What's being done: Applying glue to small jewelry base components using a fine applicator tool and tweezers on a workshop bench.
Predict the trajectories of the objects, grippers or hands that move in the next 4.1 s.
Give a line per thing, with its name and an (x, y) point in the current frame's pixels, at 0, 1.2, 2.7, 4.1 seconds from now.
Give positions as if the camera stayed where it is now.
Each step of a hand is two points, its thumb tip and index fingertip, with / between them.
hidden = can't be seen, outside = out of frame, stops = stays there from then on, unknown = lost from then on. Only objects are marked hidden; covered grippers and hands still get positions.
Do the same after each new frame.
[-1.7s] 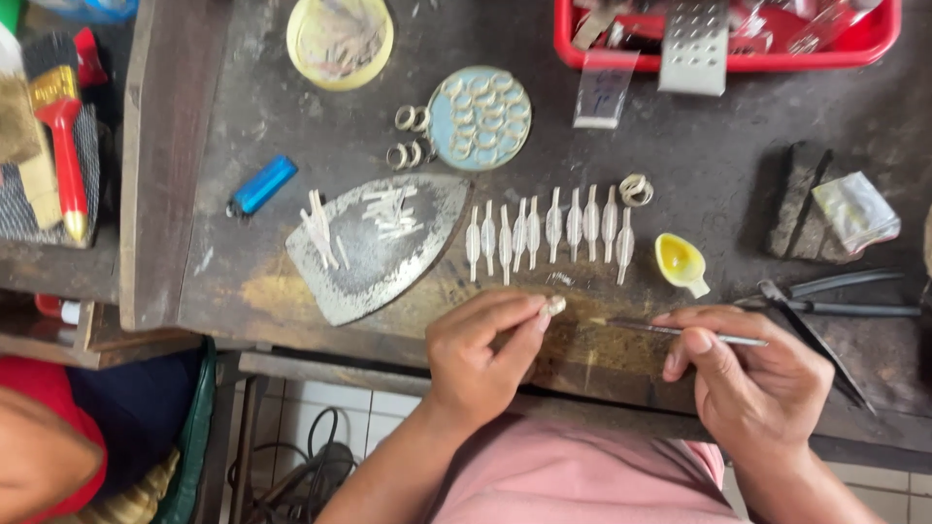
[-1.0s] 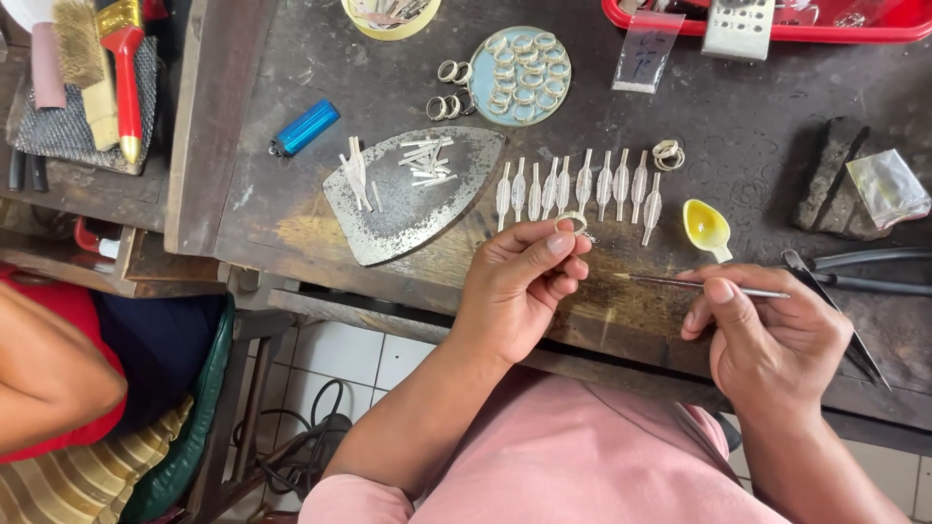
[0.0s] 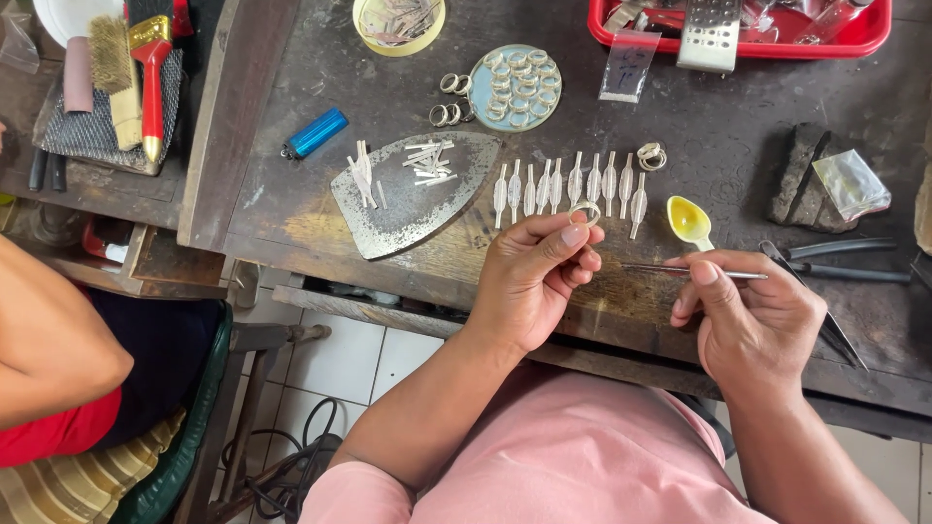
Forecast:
silver ring: (585, 214) (590, 238) (582, 208) (553, 193)
thin applicator brush: (689, 271) (685, 272) (697, 266) (778, 192)
left hand: (580, 234)/(582, 221) (599, 256)/(591, 250) (578, 220)/(574, 209) (549, 209)/(543, 196)
right hand: (699, 263)/(687, 261) (697, 264)/(688, 264) (716, 268)/(705, 265) (730, 225)/(750, 197)

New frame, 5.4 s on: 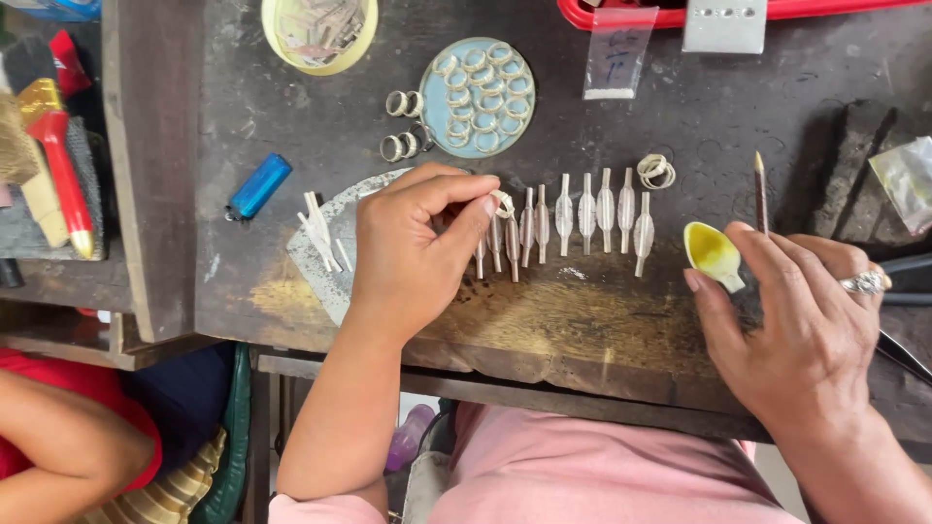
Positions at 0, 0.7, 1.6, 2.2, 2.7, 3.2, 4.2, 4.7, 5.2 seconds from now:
silver ring: (501, 204) (359, 154) (374, 157) stops
thin applicator brush: (763, 221) (768, 221) (768, 221) (773, 221) (790, 241) (769, 279) outside outside outside
small yellow glue spoon: (712, 253) (717, 258) (717, 260) (720, 261) (719, 274) (693, 305) (509, 276) (602, 245) (674, 230)
left hand: (491, 202)/(499, 182) (345, 151)/(354, 153) (360, 147)/(367, 161) (344, 151)/(360, 139) (646, 317)/(646, 264) (688, 350)/(694, 347) (485, 309)/(483, 325) (579, 304)/(604, 286) outside
right hand: (698, 265)/(734, 233) (700, 283)/(735, 238) (701, 285)/(730, 242) (706, 281)/(735, 244) (695, 293)/(752, 259) (687, 334)/(750, 277) outside outside outside

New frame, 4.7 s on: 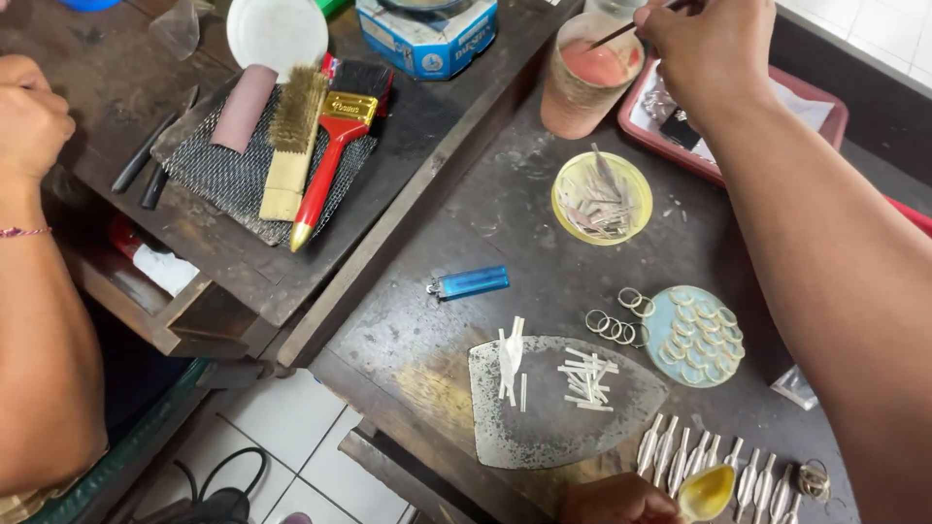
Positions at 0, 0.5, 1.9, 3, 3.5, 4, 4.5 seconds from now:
thin applicator brush: (641, 23) (652, 28) (892, 336) (778, 34) (866, 321) (911, 420) outside
small yellow glue spoon: (705, 493) (702, 488) (740, 368) (695, 365) (713, 363) (769, 417) (909, 503)
left hand: outside (30, 98)/(16, 106) (711, 396)/(710, 429) (678, 400)/(682, 413) (692, 396)/(694, 415) (725, 431)/(725, 458) (863, 493)/(855, 506)
right hand: (646, 11)/(671, 34) (670, 11)/(719, 22) outside/(929, 313) (817, 1)/(807, 25) (909, 296)/(878, 303) outside/(931, 390) outside

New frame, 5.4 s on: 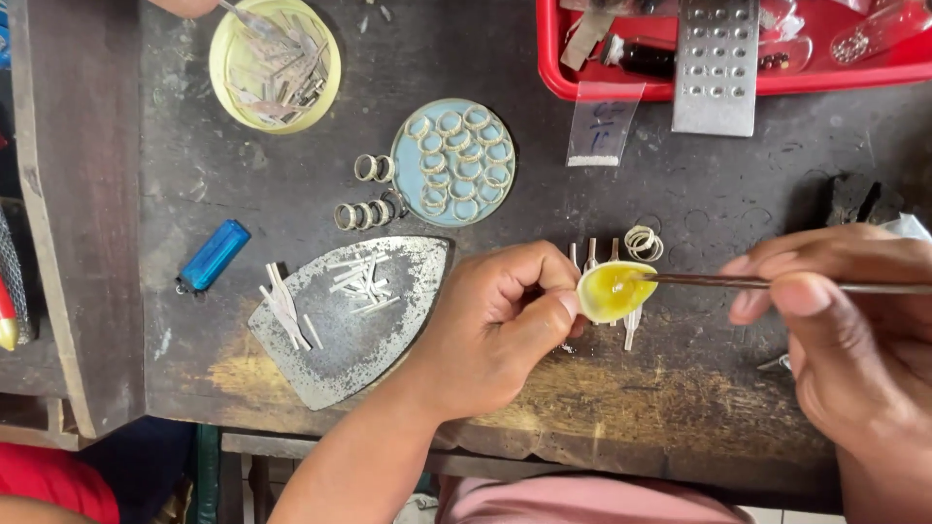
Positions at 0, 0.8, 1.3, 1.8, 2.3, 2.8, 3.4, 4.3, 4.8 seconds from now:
thin applicator brush: (772, 282) (775, 274) (783, 286) (791, 293) (785, 297) (769, 317) (755, 310) (767, 316) (761, 301)
small yellow glue spoon: (615, 291) (619, 304) (612, 300) (607, 298) (607, 303) stops
left hand: (573, 305)/(563, 325) (574, 307)/(555, 327) (565, 299)/(557, 322) (565, 292)/(554, 319) (566, 293)/(550, 320) (565, 299)/(551, 322) (567, 309)/(549, 329) stops
right hand: (808, 281)/(763, 294) (789, 275)/(771, 262) (802, 279)/(782, 278) (807, 287)/(791, 284) (802, 291)/(782, 289) (784, 318)/(767, 310) (759, 310)/(760, 306) (779, 310)/(766, 300) (780, 299)/(768, 294)

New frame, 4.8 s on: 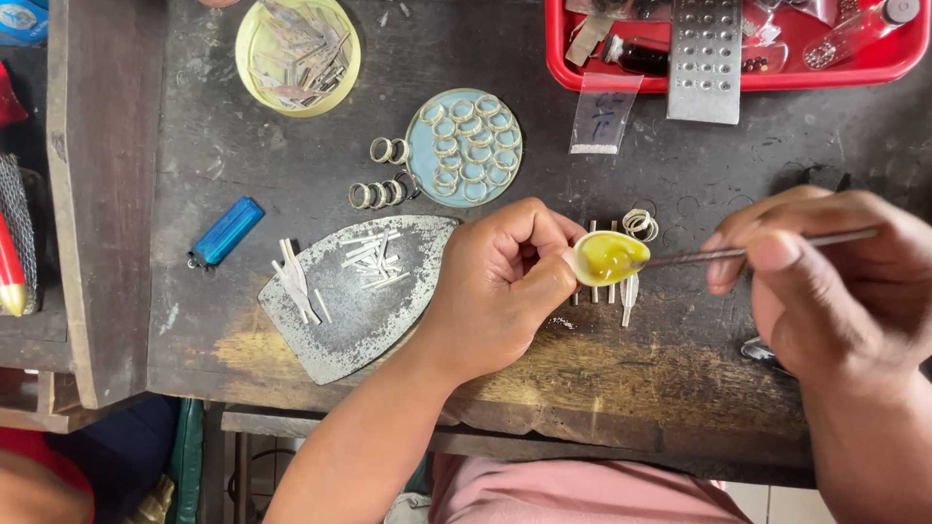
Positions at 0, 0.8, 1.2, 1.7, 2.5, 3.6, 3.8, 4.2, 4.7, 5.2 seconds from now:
thin applicator brush: (750, 250) (738, 277) (712, 295) (731, 265) (753, 251) (751, 251) (739, 265) stops
small yellow glue spoon: (609, 258) (599, 252) (591, 241) (598, 246) (590, 246) (597, 257) stops
left hand: (581, 263)/(556, 280) (563, 256)/(547, 274) (554, 247)/(546, 266) (563, 254)/(547, 272) (555, 249)/(537, 267) (558, 254)/(546, 274) stops
right hand: (767, 246)/(756, 245) (761, 294)/(754, 275) (716, 300)/(706, 298) (729, 265)/(726, 258) (770, 244)/(760, 248) (763, 244)/(761, 246) (755, 258)/(741, 257) (744, 267)/(731, 260) (753, 270)/(742, 262) (750, 272)/(735, 266)

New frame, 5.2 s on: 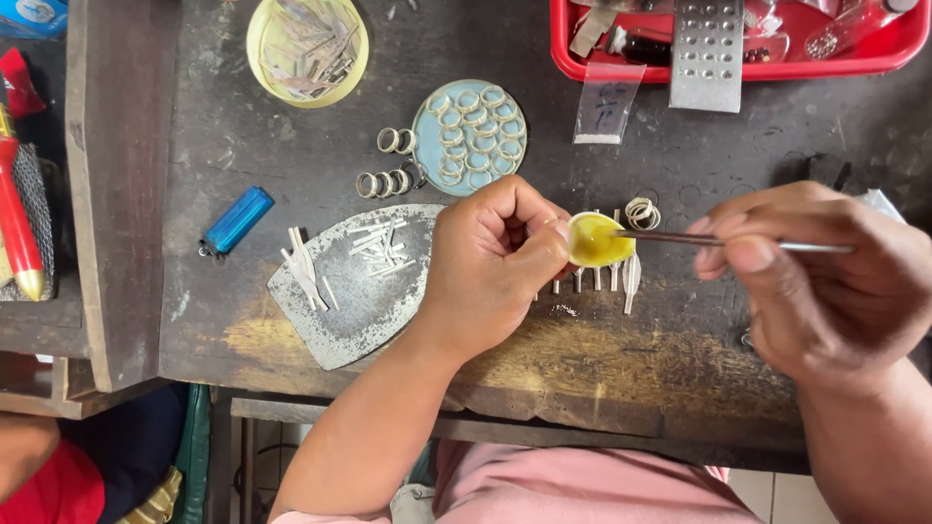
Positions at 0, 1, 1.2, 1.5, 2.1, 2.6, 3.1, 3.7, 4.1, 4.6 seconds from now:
thin applicator brush: (731, 242) (727, 250) (742, 250) (726, 243) (739, 253) (732, 246) (739, 244) (730, 253) (709, 270) (712, 278)
right hand: (745, 246)/(731, 242) (740, 256)/(726, 247) (749, 256)/(736, 251) (737, 250)/(737, 236) (757, 252)/(749, 242) (754, 249)/(747, 240) (763, 243)/(755, 238) (749, 246)/(733, 242) (719, 273)/(707, 267) (729, 281)/(723, 279)

